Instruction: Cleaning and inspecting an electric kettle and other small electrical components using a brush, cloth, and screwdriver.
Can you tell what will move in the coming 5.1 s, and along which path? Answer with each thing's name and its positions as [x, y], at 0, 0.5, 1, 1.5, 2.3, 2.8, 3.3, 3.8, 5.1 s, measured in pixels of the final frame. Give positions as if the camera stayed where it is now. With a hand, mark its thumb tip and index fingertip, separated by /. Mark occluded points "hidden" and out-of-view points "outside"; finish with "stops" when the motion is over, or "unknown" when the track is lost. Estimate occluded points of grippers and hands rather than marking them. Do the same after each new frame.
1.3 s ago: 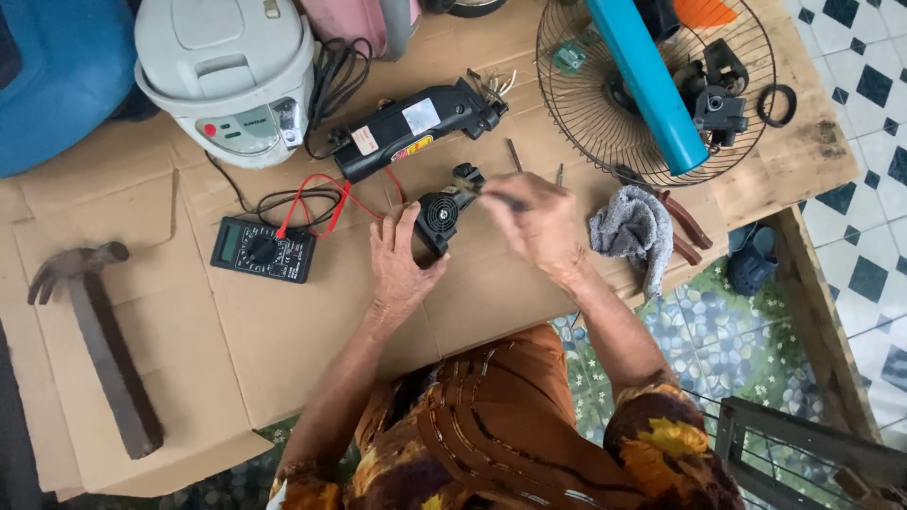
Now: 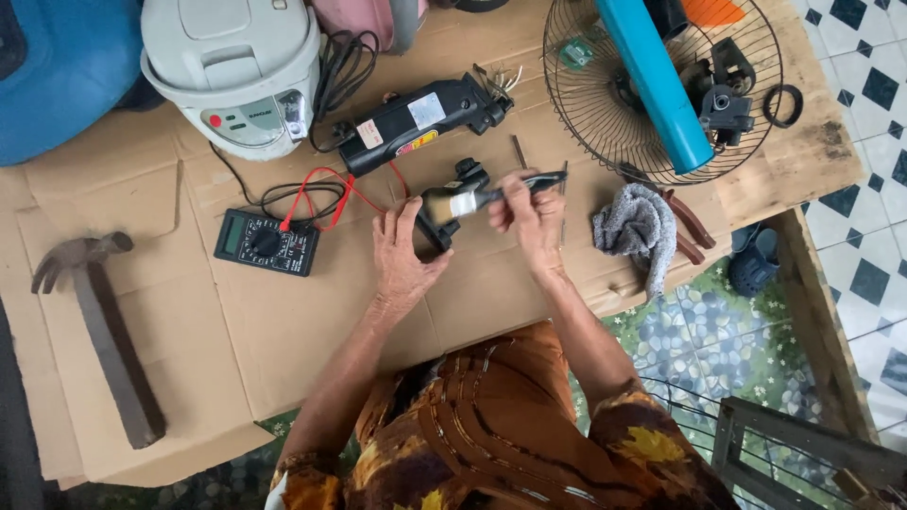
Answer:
black-handled paintbrush: [493, 195] [509, 189] [497, 200] [511, 193] [481, 213] [491, 204] [499, 200] [512, 197] [523, 199]
right hand: [514, 174]/[502, 187] [529, 173]/[516, 186] [521, 185]/[508, 194] [510, 188]/[507, 186] [485, 207]/[480, 209] [502, 196]/[496, 198] [520, 186]/[508, 195] [533, 187]/[516, 195] [532, 192]/[526, 192]

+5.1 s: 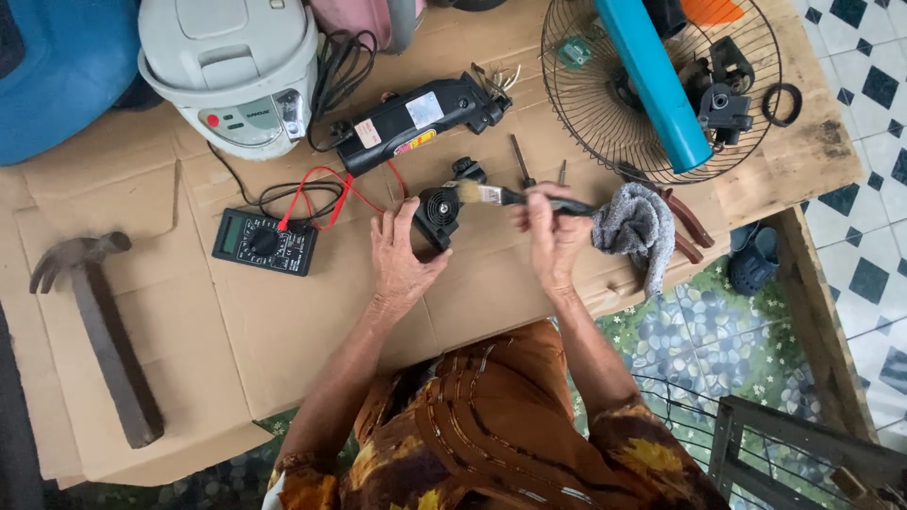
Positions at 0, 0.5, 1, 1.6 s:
black-handled paintbrush: [523, 200] [496, 252] [504, 212] [498, 199]
right hand: [531, 193]/[526, 193] [487, 241]/[489, 240] [506, 206]/[507, 205] [493, 192]/[495, 192]

